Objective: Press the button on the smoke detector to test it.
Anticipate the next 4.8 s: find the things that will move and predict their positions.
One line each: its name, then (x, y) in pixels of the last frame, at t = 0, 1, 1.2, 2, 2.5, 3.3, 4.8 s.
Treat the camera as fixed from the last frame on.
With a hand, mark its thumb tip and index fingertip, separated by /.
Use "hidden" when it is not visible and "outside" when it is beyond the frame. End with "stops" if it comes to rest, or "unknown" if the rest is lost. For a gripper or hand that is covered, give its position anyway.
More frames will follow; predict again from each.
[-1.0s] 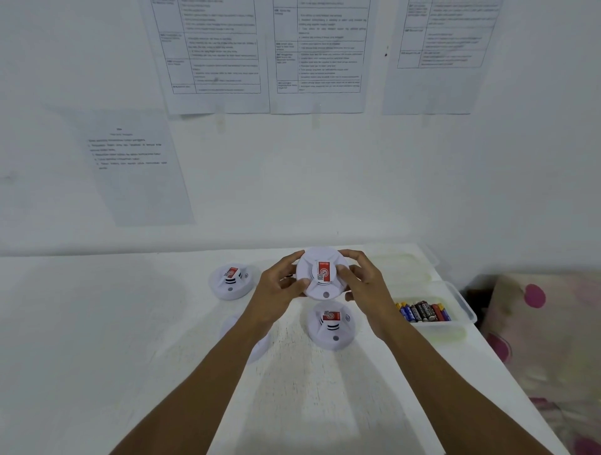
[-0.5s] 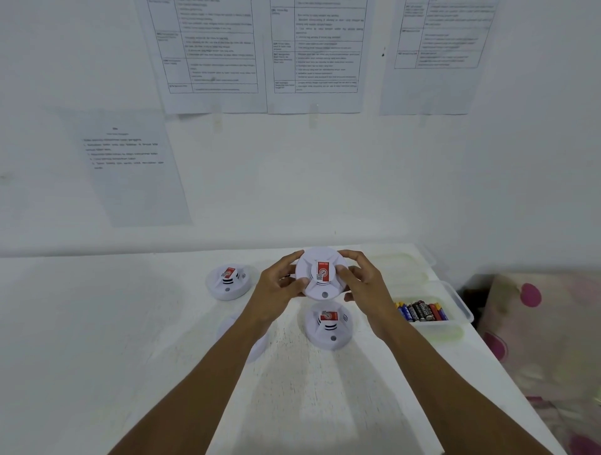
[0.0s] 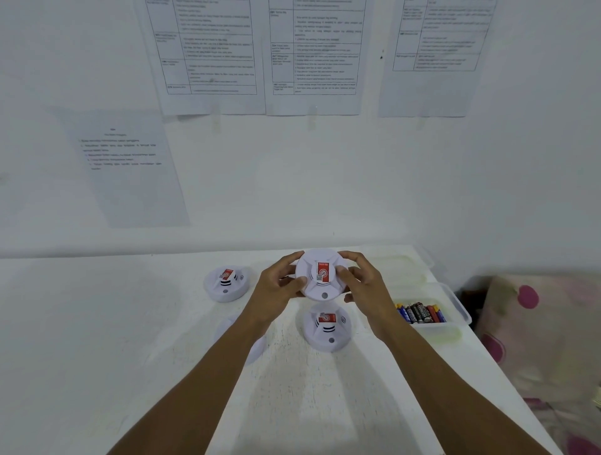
round white smoke detector with red label: (321, 274) (320, 270) (321, 268) (323, 264) (324, 263) (321, 261) (326, 273)
left hand: (306, 278)/(305, 254) (305, 272)/(305, 251) (306, 270)/(308, 248) (309, 266)/(309, 245) (309, 265)/(309, 245) (308, 261)/(308, 246) (284, 286)/(278, 260)
right hand: (338, 264)/(336, 256) (336, 260)/(334, 252) (337, 259)/(334, 250) (339, 255)/(336, 247) (339, 254)/(337, 247) (321, 285)/(325, 242) (322, 278)/(325, 252)

